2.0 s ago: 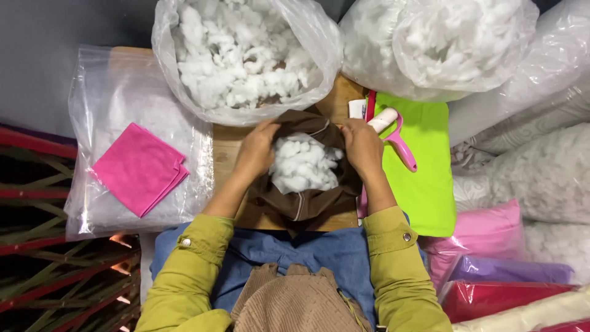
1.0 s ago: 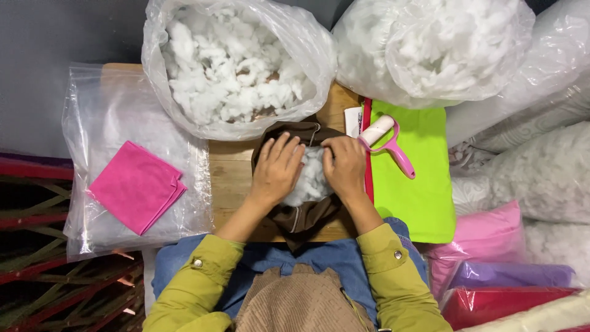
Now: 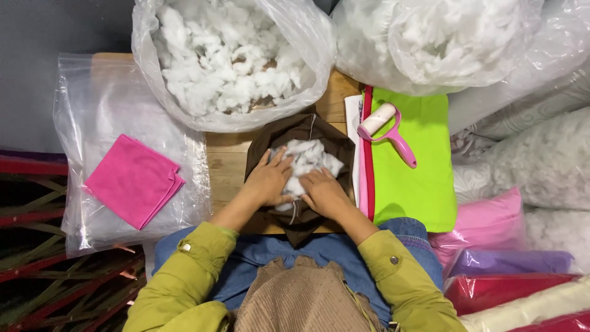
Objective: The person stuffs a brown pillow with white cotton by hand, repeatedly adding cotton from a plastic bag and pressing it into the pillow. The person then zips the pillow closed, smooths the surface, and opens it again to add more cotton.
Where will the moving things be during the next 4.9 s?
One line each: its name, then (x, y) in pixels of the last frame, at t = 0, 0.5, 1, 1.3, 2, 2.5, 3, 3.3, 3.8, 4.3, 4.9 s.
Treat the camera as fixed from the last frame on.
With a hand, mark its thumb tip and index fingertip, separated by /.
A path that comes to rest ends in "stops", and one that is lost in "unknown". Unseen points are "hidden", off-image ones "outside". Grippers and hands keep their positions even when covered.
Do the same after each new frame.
handful of white cotton: hidden hidden hidden hidden (274, 81) (277, 82) (289, 108) (301, 170) (304, 161) (313, 160) (311, 160)
left hand: (293, 201)/(291, 170) (300, 177)/(300, 152) (298, 167)/(296, 142) (302, 169)/(303, 146) (276, 115)/(273, 97) (262, 92)/(267, 85) (275, 123)/(277, 109) (293, 190)/(288, 156) (283, 160)/(278, 158) (308, 168)/(303, 143) (279, 156)/(286, 146)
right hand: (301, 196)/(299, 182) (301, 175)/(310, 149) (301, 162)/(306, 136) (306, 163)/(308, 139) (285, 111)/(284, 96) (293, 78)/(289, 77) (305, 119)/(302, 100) (314, 189)/(309, 150) (328, 155)/(327, 148) (333, 144)/(323, 144) (352, 133)/(343, 138)

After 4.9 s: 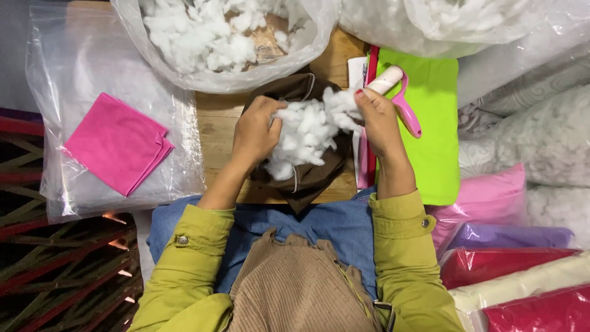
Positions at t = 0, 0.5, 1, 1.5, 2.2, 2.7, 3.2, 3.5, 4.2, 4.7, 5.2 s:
handful of white cotton: (312, 124) (299, 130) (302, 125) (306, 128) (309, 128) (307, 127) (298, 126) (304, 120) (303, 128) (299, 133) (307, 131)
left hand: (277, 119)/(285, 108) (283, 136)/(289, 123) (286, 125)/(289, 115) (285, 117)/(286, 98) (299, 132)/(299, 95) (295, 125)/(301, 107) (292, 120)/(298, 102) (289, 114)/(290, 97) (291, 131)/(292, 111) (278, 142)/(272, 127) (295, 136)/(294, 123)
right hand: (357, 94)/(348, 100) (313, 141)/(310, 132) (321, 121)/(325, 115) (327, 116)/(331, 116) (323, 118)/(327, 116) (322, 114)/(325, 112) (303, 133)/(310, 94) (323, 115)/(330, 109) (324, 142)/(313, 118) (310, 132)/(309, 109) (321, 162)/(323, 142)

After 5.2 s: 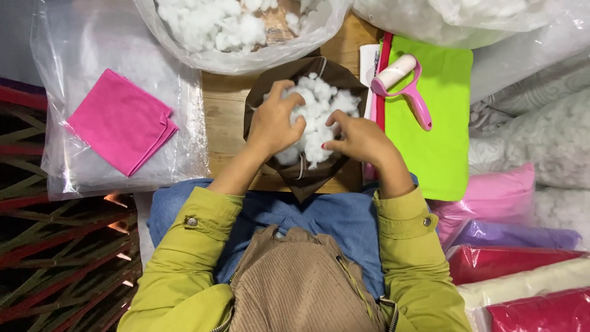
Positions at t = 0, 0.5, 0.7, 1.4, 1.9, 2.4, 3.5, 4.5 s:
handful of white cotton: (313, 116) (309, 116) (311, 117) (317, 119) (308, 119) (304, 132) (304, 132) hidden
handful of white cotton: hidden hidden hidden hidden hidden hidden (271, 1) (305, 121)
left hand: (301, 119)/(300, 106) (300, 150)/(298, 147) (289, 103)/(273, 104) (311, 146)/(306, 96) (308, 134)/(310, 101) (301, 107)/(309, 87) (265, 13)/outside (297, 134)/(301, 115)
right hand: (327, 147)/(329, 127) (346, 124)/(348, 103) (347, 107)/(348, 86) (342, 124)/(346, 106) (311, 123)/(318, 94) (315, 98)/(319, 72) (291, 0)/outside (308, 134)/(305, 119)

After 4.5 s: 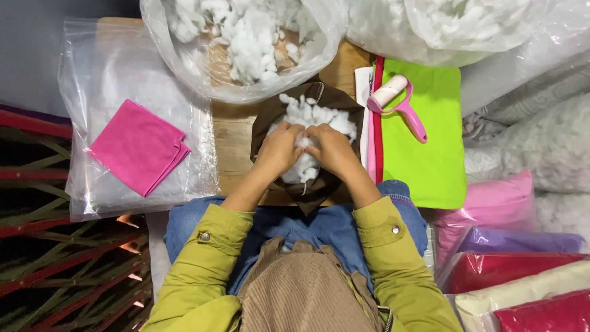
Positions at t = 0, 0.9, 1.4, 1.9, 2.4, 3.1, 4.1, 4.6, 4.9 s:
handful of white cotton: (306, 136) (304, 141) (308, 140) (311, 140) (317, 136) (315, 140) (312, 137) (312, 133) (321, 138)
left hand: (300, 149)/(302, 131) (280, 134)/(283, 130) (289, 126)/(292, 105) (299, 136)/(298, 131) (305, 164)/(309, 137) (309, 174)/(308, 119) (312, 164)/(308, 135) (310, 149)/(300, 131) (308, 141)/(302, 128)
right hand: (309, 148)/(307, 134) (323, 136)/(315, 130) (330, 136)/(324, 125) (323, 138)/(319, 127) (326, 157)/(320, 143) (330, 151)/(325, 115) (320, 125)/(319, 102) (310, 139)/(313, 121) (341, 127)/(340, 108)

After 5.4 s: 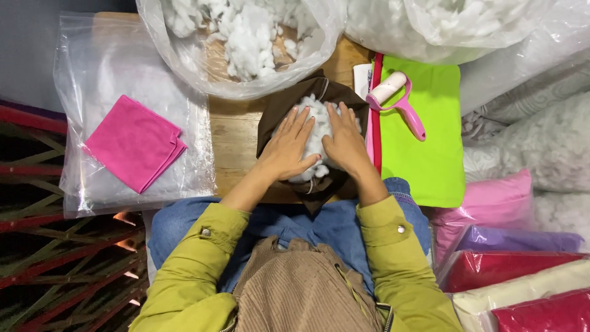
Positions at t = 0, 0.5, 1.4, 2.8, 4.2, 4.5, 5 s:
handful of white cotton: (314, 136) (315, 131) (297, 131) (297, 131) hidden hidden hidden
handful of white cotton: hidden hidden (243, 23) outside (338, 119) (336, 121) (313, 133)
left hand: (317, 160)/(311, 119) (322, 176)/(314, 127) (250, 52)/(240, 20) outside (320, 139)/(319, 131) (318, 140)/(320, 133) (301, 152)/(307, 131)
right hand: (321, 140)/(326, 108) (325, 159)/(319, 121) (263, 52)/(246, 14) (307, 1)/outside (365, 113)/(370, 103) (355, 119)/(359, 109) (320, 142)/(314, 128)

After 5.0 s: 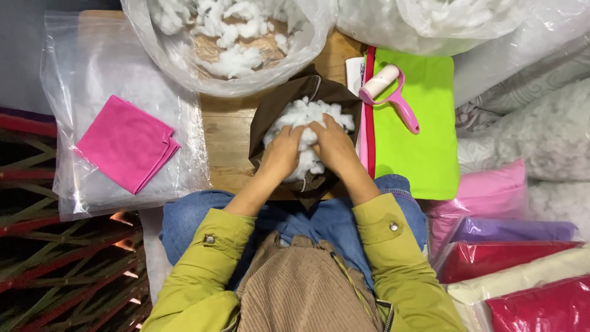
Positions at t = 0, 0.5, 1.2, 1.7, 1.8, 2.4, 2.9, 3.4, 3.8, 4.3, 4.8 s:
left hand: (296, 150)/(302, 129) (301, 140)/(302, 131) (305, 132)/(303, 112) (297, 138)/(298, 113) (303, 148)/(299, 120) (308, 142)/(307, 115) (307, 144)/(314, 116) (314, 153)/(307, 123) (310, 153)/(294, 125) (310, 129)/(304, 104) (301, 176)/(306, 125)
right hand: (315, 140)/(309, 126) (323, 141)/(322, 115) (335, 123)/(336, 102) (320, 144)/(321, 106) (311, 160)/(316, 116) (309, 130)/(305, 108) (317, 174)/(315, 127) (306, 124)/(305, 106) (322, 125)/(327, 104) (309, 119)/(309, 92) (313, 143)/(314, 117)

